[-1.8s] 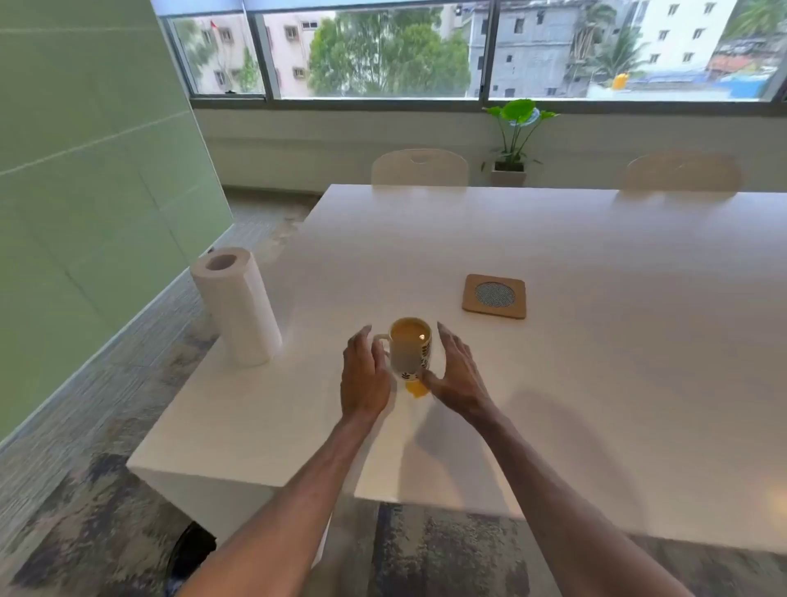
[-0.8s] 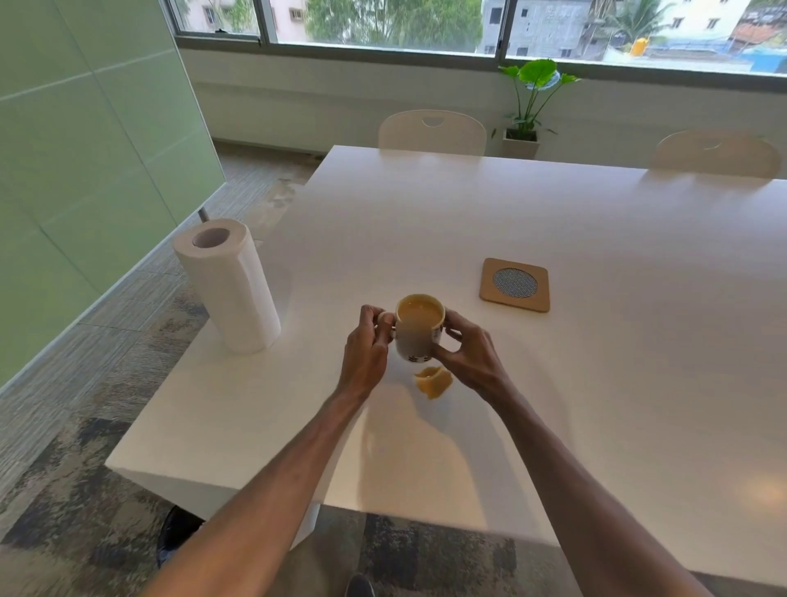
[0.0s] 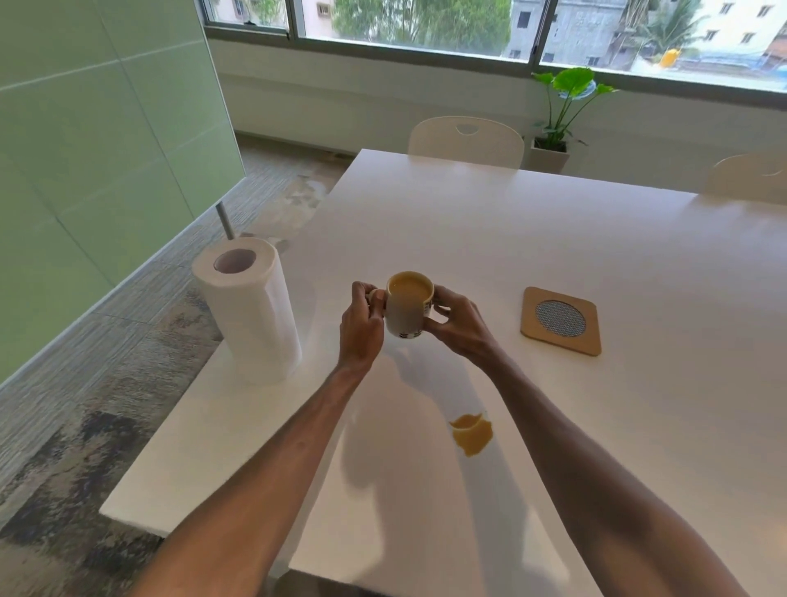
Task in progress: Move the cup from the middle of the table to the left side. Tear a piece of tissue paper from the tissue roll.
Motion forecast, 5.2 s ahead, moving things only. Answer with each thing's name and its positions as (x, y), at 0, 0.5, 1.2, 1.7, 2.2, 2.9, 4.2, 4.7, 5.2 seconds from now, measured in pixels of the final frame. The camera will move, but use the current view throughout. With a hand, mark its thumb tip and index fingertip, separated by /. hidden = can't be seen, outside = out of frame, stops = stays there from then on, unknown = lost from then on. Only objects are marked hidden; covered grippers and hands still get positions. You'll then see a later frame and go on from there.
white tissue roll: (250, 311) (250, 311) (250, 311) (250, 311) (250, 311) (256, 315) (252, 327) stops
white tissue sheet: hidden hidden hidden hidden hidden (306, 318) (323, 322) (322, 347) (320, 350)
left hand: (377, 292)/(377, 300) (377, 289)/(375, 295) (373, 301)/(360, 283) (360, 390)/(355, 366) (230, 353)/(192, 341) (254, 283)/(236, 272) (246, 254)/(275, 252) (251, 252)/(268, 256) (251, 249)/(262, 255)
right hand: (420, 323)/(420, 292) (413, 316)/(415, 287) (423, 321)/(435, 288) (408, 367)/(403, 338) (240, 334)/(294, 270) (315, 308)/(298, 301) (361, 294)/(360, 245) (273, 269)/(278, 263) (285, 266)/(289, 282)

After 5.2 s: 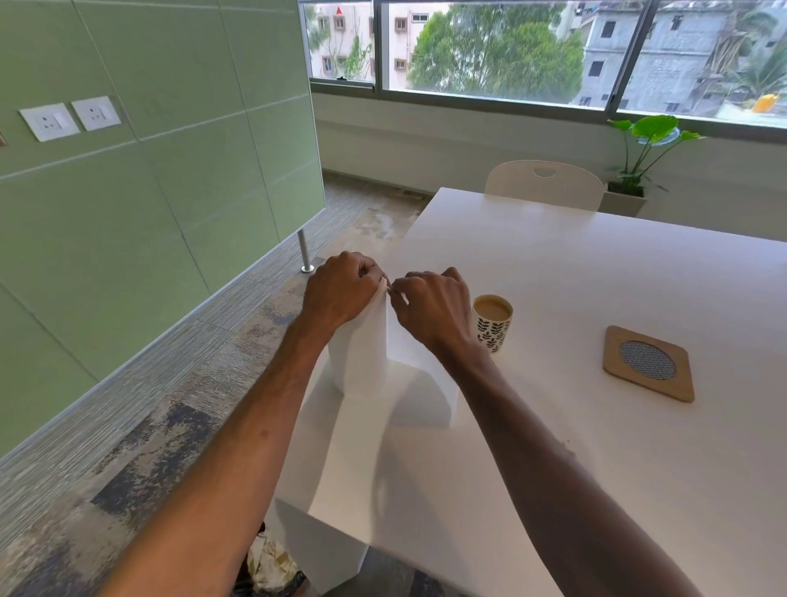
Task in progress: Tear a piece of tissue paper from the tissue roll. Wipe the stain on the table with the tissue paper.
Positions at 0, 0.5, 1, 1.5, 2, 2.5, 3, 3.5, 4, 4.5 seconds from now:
white tissue sheet: (422, 357) (430, 336) (438, 366) (454, 407) (509, 392) (590, 402) (613, 372) (559, 458) (557, 458) (549, 460)
left hand: (373, 266)/(378, 272) (380, 336)/(323, 268) (379, 326)/(342, 280) (381, 328)/(344, 281) (423, 318)/(334, 254) (549, 349)/(547, 337) (534, 383)/(574, 371) (480, 463)/(526, 462) (538, 460)/(549, 413) (532, 467)/(544, 419)
right hand: (401, 282)/(400, 296) (461, 314)/(457, 294) (440, 357)/(445, 334) (500, 404)/(488, 397) (528, 393)/(550, 378) (628, 407)/(643, 388) (700, 422)/(668, 381) (642, 533)/(597, 473) (574, 482)/(580, 428) (558, 492)/(570, 442)

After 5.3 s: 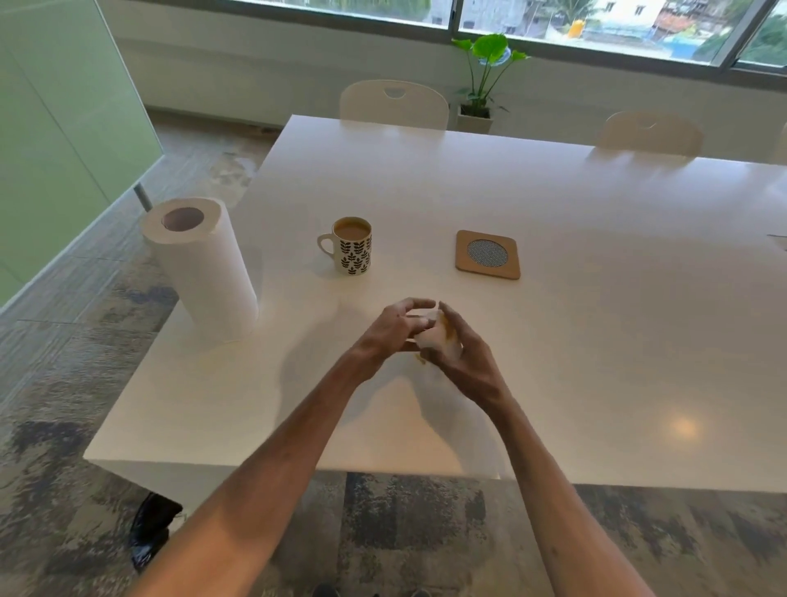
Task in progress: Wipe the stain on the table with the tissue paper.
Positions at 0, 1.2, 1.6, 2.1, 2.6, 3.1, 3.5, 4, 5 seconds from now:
white tissue sheet: (434, 334) (464, 321) (450, 352) (416, 335) (466, 332) (398, 351) (460, 353) (466, 320) (492, 354)
left hand: (426, 321)/(434, 307) (364, 334)/(368, 310) (357, 335)/(366, 309) (358, 330)/(365, 309) (357, 334)/(365, 312) (356, 335)/(364, 311) (358, 335)/(365, 308) (359, 335)/(365, 309) (463, 369)/(477, 345)
right hand: (425, 349)/(442, 304) (458, 333)/(461, 306) (455, 372)/(444, 338) (418, 347)/(412, 316) (464, 348)/(464, 319) (390, 375)/(386, 341) (458, 378)/(452, 345) (466, 328)/(475, 299) (515, 361)/(515, 320)

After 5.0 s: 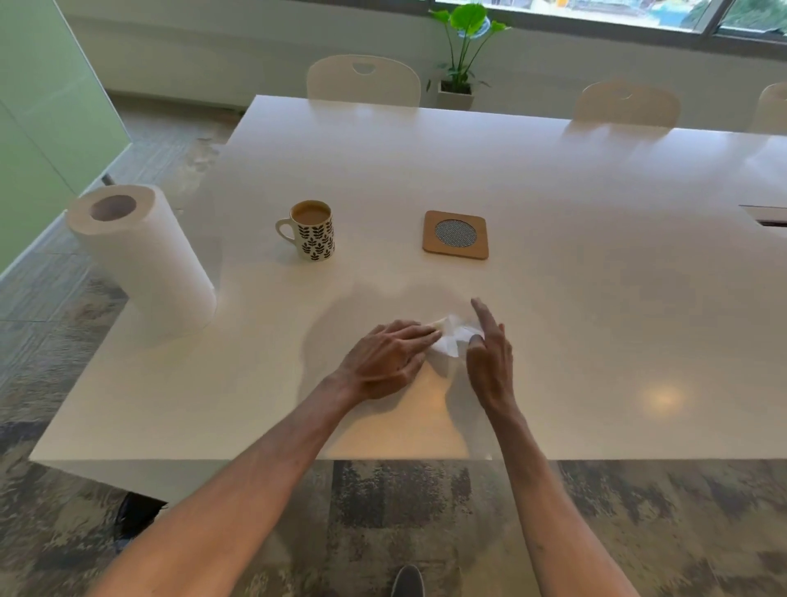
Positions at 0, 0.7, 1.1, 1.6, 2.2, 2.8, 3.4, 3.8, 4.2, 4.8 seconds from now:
white tissue sheet: (453, 336) (388, 347) (404, 359) (373, 333) (425, 331) (401, 395) (422, 339) (371, 397) (444, 340) (391, 389)
left hand: (423, 352)/(439, 327) (320, 328)/(317, 300) (318, 329)/(316, 301) (315, 327)/(315, 301) (316, 335)/(313, 306) (312, 336)/(314, 307) (314, 357)/(311, 323) (309, 355)/(311, 324) (307, 348)/(311, 330) (307, 334)/(302, 312)
right hand: (474, 341)/(476, 301) (359, 368)/(364, 332) (375, 376)/(387, 337) (357, 333)/(369, 304) (416, 328)/(430, 302) (391, 406)/(399, 363) (418, 339)/(429, 312) (371, 402)/(373, 359) (443, 345)/(459, 316) (389, 394)/(399, 353)

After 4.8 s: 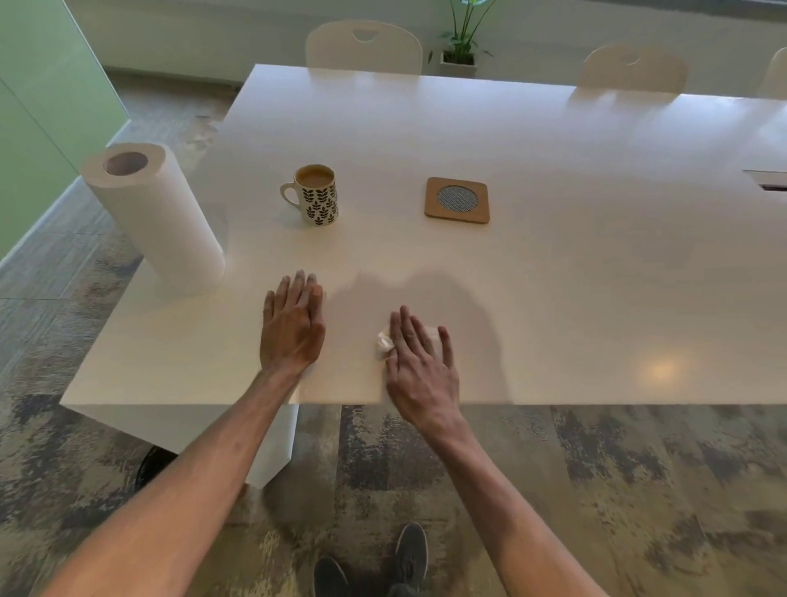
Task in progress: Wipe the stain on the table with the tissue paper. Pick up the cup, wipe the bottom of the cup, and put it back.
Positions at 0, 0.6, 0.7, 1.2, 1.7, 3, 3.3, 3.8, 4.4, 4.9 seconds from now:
white tissue sheet: (395, 341) (455, 346) (419, 342) (459, 298) (335, 297) (376, 365) (431, 299) (363, 281) (349, 247) (346, 245)
left hand: (314, 290)/(308, 272) (328, 296)/(310, 274) (329, 297)/(311, 275) (331, 299)/(309, 273) (317, 293)/(310, 269) (324, 296)/(311, 270) (326, 296)/(310, 270) (325, 272)/(309, 251) (290, 190)/(276, 173) (283, 176)/(289, 185)
right hand: (393, 345)/(403, 308) (453, 352)/(474, 321) (418, 347)/(436, 315) (463, 302)/(480, 278) (338, 300)/(343, 268) (381, 364)/(383, 326) (434, 304)/(443, 275) (373, 281)/(372, 254) (357, 249)/(359, 224) (351, 244)/(355, 222)

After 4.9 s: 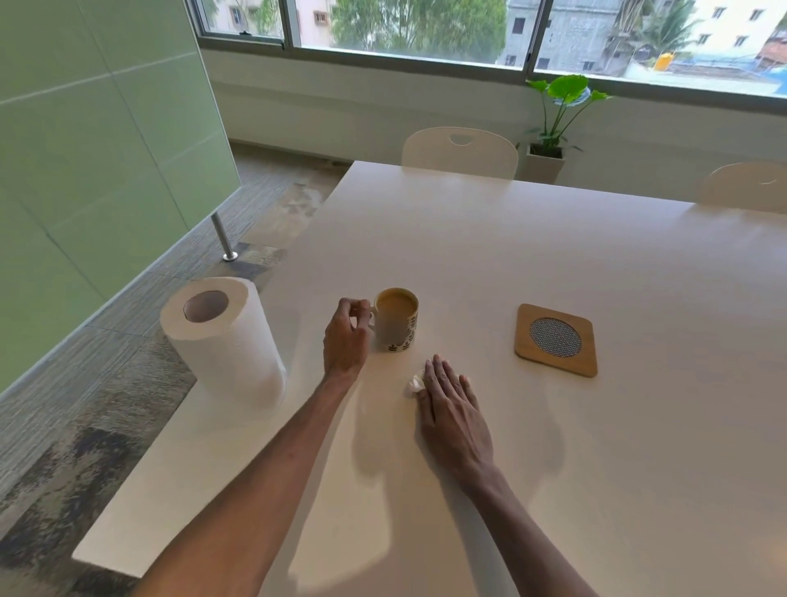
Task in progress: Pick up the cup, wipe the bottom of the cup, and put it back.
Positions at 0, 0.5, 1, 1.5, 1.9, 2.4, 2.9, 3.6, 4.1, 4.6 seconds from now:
patterned mug: (396, 320) (395, 319) (397, 319) (395, 311) (389, 288) (393, 287) (388, 291) (393, 286) (393, 293) (396, 296)
white tissue sheet: (419, 385) (419, 384) (420, 384) (424, 380) (448, 364) (375, 353) (429, 339) (407, 384) (385, 354) (431, 374)
left hand: (363, 302)/(368, 310) (364, 302)/(371, 323) (366, 303)/(373, 319) (364, 297)/(365, 312) (357, 274)/(356, 291) (361, 274)/(363, 288) (356, 280)/(352, 295) (360, 272)/(356, 290) (362, 279)/(359, 294) (363, 282)/(360, 299)
right hand: (426, 388)/(433, 358) (426, 388)/(433, 357) (427, 388)/(434, 355) (427, 392)/(430, 364) (446, 389)/(445, 348) (385, 361)/(382, 328) (438, 348)/(439, 319) (416, 404)/(398, 364) (397, 362)/(391, 329) (453, 395)/(421, 365)

